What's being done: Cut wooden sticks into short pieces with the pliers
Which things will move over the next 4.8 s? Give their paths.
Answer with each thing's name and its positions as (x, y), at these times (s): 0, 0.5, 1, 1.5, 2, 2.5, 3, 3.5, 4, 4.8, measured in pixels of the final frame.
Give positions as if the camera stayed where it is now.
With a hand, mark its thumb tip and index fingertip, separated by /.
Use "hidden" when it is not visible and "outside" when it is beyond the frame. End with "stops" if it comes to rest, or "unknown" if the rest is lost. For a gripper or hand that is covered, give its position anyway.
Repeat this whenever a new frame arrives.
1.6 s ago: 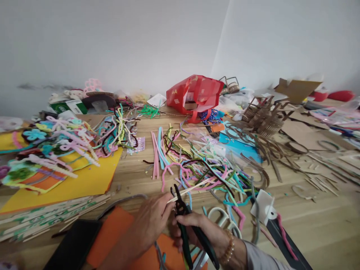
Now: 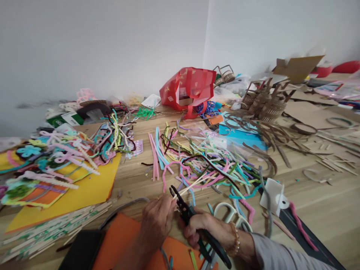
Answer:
left hand: (173, 201)/(173, 211) (175, 203)/(174, 213) (175, 206)/(175, 218) (175, 204)/(176, 216) (175, 201)/(177, 212) (175, 198)/(175, 211) (174, 201)/(176, 213) (179, 207)/(180, 217) (179, 205)/(179, 216) (175, 202)/(178, 213)
right hand: (190, 232)/(185, 229) (190, 236)/(185, 233) (190, 242)/(186, 238) (183, 230)/(185, 240) (193, 254)/(188, 238) (188, 232)/(186, 236) (188, 234)/(187, 233) (190, 237)/(184, 234) (189, 236)/(191, 239) (189, 231)/(187, 231)

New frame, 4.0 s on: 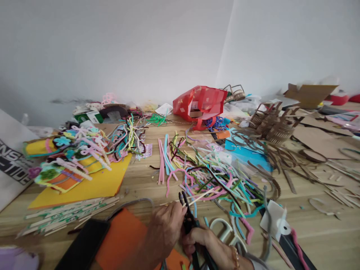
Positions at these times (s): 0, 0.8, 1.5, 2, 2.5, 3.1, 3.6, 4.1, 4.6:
dark green-handled pliers: (191, 224) (190, 220) (193, 222) (191, 221) (193, 220) (197, 211) (199, 207) (198, 208) (204, 200)
wooden stick: (200, 197) (197, 195) (200, 196) (199, 194) (200, 195) (196, 177) (194, 167) (193, 167) (187, 177)
left hand: (182, 208)/(181, 220) (179, 205)/(180, 216) (182, 211)/(184, 220) (178, 206)/(181, 218) (179, 202)/(180, 212) (172, 185)/(172, 195) (187, 167)/(189, 170) (185, 171)/(186, 175) (177, 179)/(177, 188)
right hand: (188, 241)/(189, 245) (188, 236)/(186, 236) (184, 227)/(184, 235) (183, 234)/(188, 237) (186, 229)/(193, 237) (193, 221)/(192, 228) (198, 216)/(194, 222) (197, 219)/(191, 225) (207, 207)/(195, 208)

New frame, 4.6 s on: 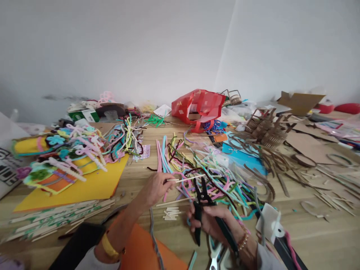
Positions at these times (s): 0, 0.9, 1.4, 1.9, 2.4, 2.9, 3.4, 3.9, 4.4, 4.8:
dark green-handled pliers: (204, 203) (207, 194) (211, 192) (205, 200) (204, 202) (207, 199) stops
wooden stick: (186, 179) (185, 202) (188, 205) (183, 216) (183, 229) (188, 220) (191, 216) stops
left hand: (176, 181)/(176, 190) (167, 208)/(175, 207) (167, 221)/(175, 208) (166, 217)/(173, 210) (177, 222)/(180, 210) (182, 217)/(187, 217) (175, 224)/(183, 210) (175, 217)/(179, 219) (166, 204)/(169, 208) (168, 203)/(170, 209)
right hand: (206, 210)/(195, 211) (206, 193)/(201, 197) (213, 190)/(207, 195) (204, 197)/(196, 202) (206, 201)/(193, 209) (210, 197)/(199, 199) (211, 195)/(204, 200) (211, 195)/(199, 197) stops

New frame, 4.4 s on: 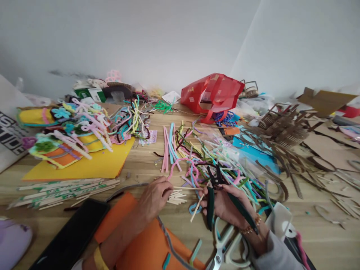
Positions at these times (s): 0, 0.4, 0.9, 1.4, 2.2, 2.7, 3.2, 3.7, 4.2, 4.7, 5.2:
dark green-handled pliers: (217, 187) (217, 187) (222, 191) (225, 190) (223, 193) (224, 194) (216, 215) (205, 217) (205, 220) (203, 219) (201, 220)
wooden stick: (198, 205) (197, 205) (195, 209) (193, 199) (193, 201) (198, 187) (197, 173) (210, 190) (211, 193) (208, 192) (205, 193)
short wooden stick piece: hidden hidden (184, 192) (187, 200) (188, 203) (186, 200) (184, 192) (192, 205) (192, 208) (191, 208) (189, 209)
left hand: (171, 190)/(174, 195) (173, 190)/(175, 195) (183, 198)/(185, 194) (189, 198)/(184, 207) (189, 202)/(190, 215) (187, 203)/(185, 213) (186, 197)/(184, 207) (196, 210)/(193, 223) (196, 212)/(192, 226) (194, 214)/(190, 228) (192, 213)/(193, 224)
right hand: (220, 186)/(208, 187) (220, 186)/(208, 187) (230, 196)/(211, 194) (226, 198)/(207, 190) (222, 197)/(204, 192) (223, 200)/(208, 197) (216, 225)/(200, 214) (202, 230)/(185, 207) (200, 232)/(187, 216) (199, 235)/(185, 209) (196, 235)/(185, 219)

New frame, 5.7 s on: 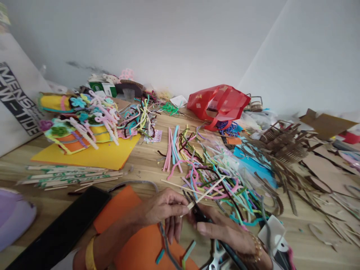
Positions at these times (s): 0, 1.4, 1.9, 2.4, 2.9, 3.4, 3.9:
dark green-handled pliers: (201, 218) (201, 217) (200, 217) (200, 217) (206, 219) (204, 215) (200, 200)
wooden stick: (207, 193) (207, 192) (206, 193) (206, 192) (213, 194) (212, 190) (203, 178)
left hand: (195, 210)/(192, 222) (194, 208)/(188, 222) (192, 209)/(189, 222) (190, 210)/(186, 225) (193, 211)/(188, 230) (192, 205)/(186, 221) (187, 183)/(185, 192)
right hand: (197, 225)/(183, 211) (196, 226)/(184, 214) (195, 226)/(181, 206) (193, 228)/(182, 207) (201, 232)/(194, 220) (196, 220)/(191, 209) (189, 198)/(195, 205)

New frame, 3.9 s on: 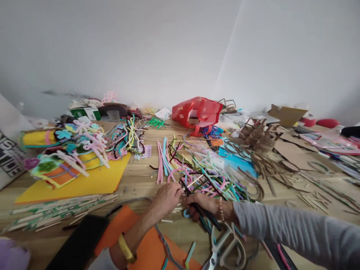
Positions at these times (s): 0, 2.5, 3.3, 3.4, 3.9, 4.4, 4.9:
dark green-handled pliers: (194, 202) hidden (193, 212) (193, 215) (195, 217) (196, 215) (200, 185)
wooden stick: (193, 182) (193, 191) (189, 173) (189, 173) (191, 173) (189, 172) (182, 191)
left hand: (180, 190)/(180, 199) (180, 197)/(179, 203) (180, 171)/(179, 176) (184, 171)/(183, 176) (185, 175)/(186, 178) (182, 175)/(181, 179) unknown

